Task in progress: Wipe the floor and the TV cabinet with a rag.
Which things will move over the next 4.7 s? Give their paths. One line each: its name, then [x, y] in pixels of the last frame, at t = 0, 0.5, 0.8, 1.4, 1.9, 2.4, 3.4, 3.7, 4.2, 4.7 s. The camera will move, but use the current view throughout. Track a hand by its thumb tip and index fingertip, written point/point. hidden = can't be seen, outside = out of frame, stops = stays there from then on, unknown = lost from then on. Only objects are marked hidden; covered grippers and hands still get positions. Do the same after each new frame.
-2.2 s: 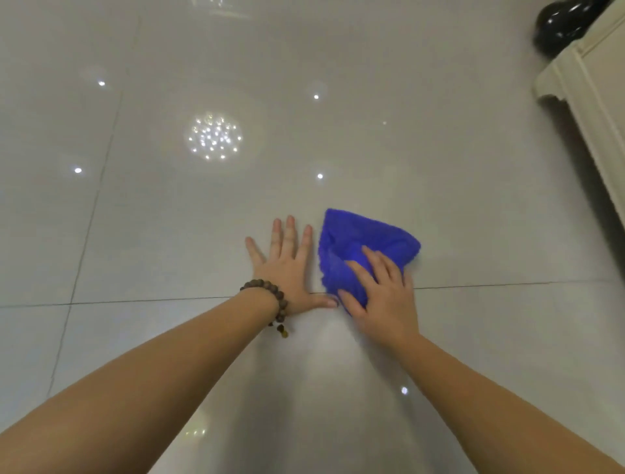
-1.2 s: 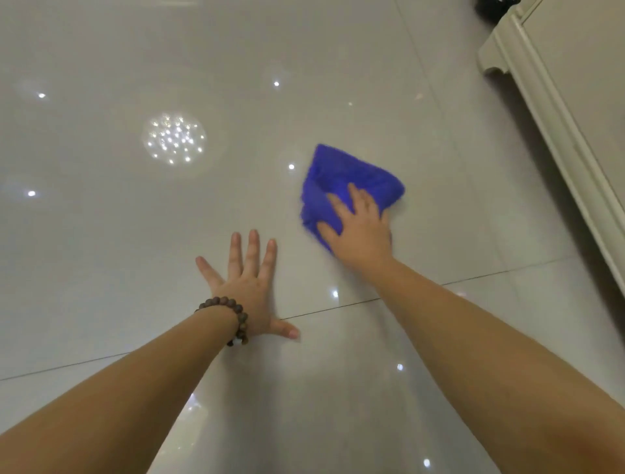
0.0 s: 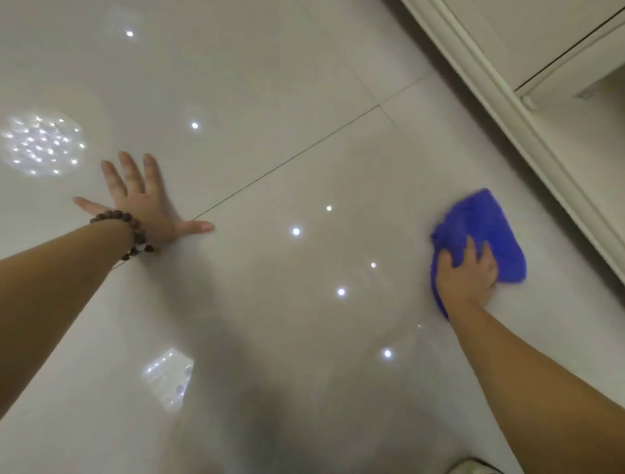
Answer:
dark blue rag: [477, 240] [432, 253] [302, 212] [226, 205] [106, 273] outside outside outside outside outside
left hand: [219, 227]/[152, 157] [218, 226]/[152, 164] [161, 282]/[83, 245] outside outside outside outside outside outside outside
right hand: [444, 248]/[468, 235] [396, 272]/[417, 256] [284, 262]/[288, 229] [207, 252]/[217, 213] [93, 327]/[114, 273] outside outside outside outside outside

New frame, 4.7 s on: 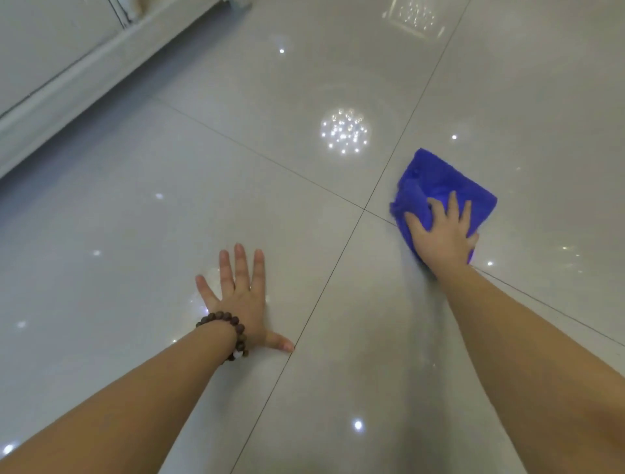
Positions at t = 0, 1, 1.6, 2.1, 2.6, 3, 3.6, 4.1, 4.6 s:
dark blue rag: [439, 197] [509, 369] outside outside outside outside outside outside outside
left hand: [299, 348]/[253, 250] [327, 383]/[293, 293] outside/[473, 467] outside outside outside outside outside outside
right hand: [409, 213]/[427, 203] [467, 381]/[493, 374] outside outside outside outside outside outside outside

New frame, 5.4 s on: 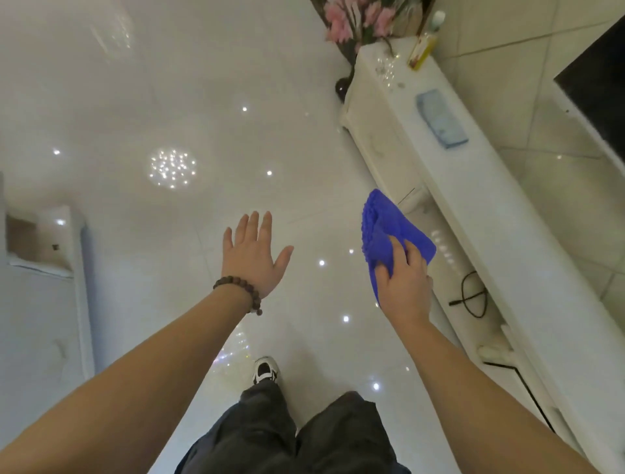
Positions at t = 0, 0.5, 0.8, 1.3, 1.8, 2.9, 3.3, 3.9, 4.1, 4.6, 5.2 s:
dark blue rag: [393, 237] [454, 200] [492, 177] [516, 142] [492, 128] [475, 165] [480, 161] [488, 184] [487, 186] [488, 186] [490, 179]
left hand: [288, 243]/[264, 211] [361, 198]/[345, 164] [426, 152]/[413, 123] [472, 108]/[466, 84] [468, 89]/[464, 82] [454, 144]/[452, 140] [459, 162]/[468, 157] [450, 169]/[460, 160] [452, 168]/[461, 160] [478, 164]/[470, 165] [468, 147]/[474, 144]
right hand: [381, 263]/[391, 238] [433, 221]/[450, 204] [471, 190]/[486, 180] [497, 149]/[510, 144] [479, 129]/[490, 129] [459, 158]/[465, 160] [476, 159]/[472, 161] [509, 217]/[511, 212] [521, 218]/[524, 229] [467, 185]/[473, 181] [465, 166]/[463, 172]

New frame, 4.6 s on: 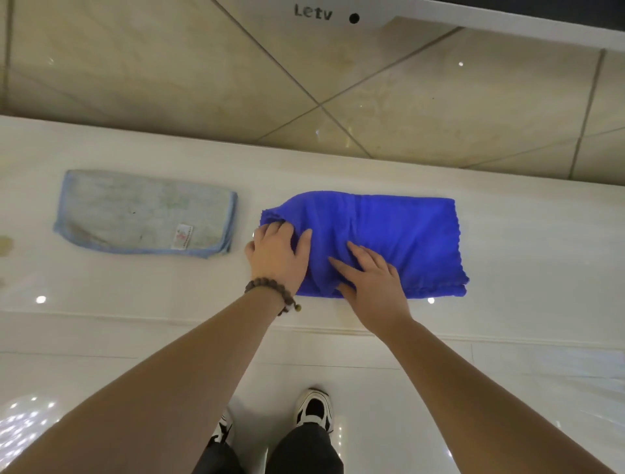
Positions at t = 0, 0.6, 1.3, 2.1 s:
dark blue rag: [363, 244] [357, 242] [341, 236] [344, 239]
left hand: [306, 229]/[298, 240] [257, 227]/[257, 206] [297, 234]/[286, 204] [321, 273]/[306, 228]
right hand: [337, 278]/[331, 252] [302, 278]/[302, 262] [362, 243]/[381, 216] [324, 267]/[327, 238]

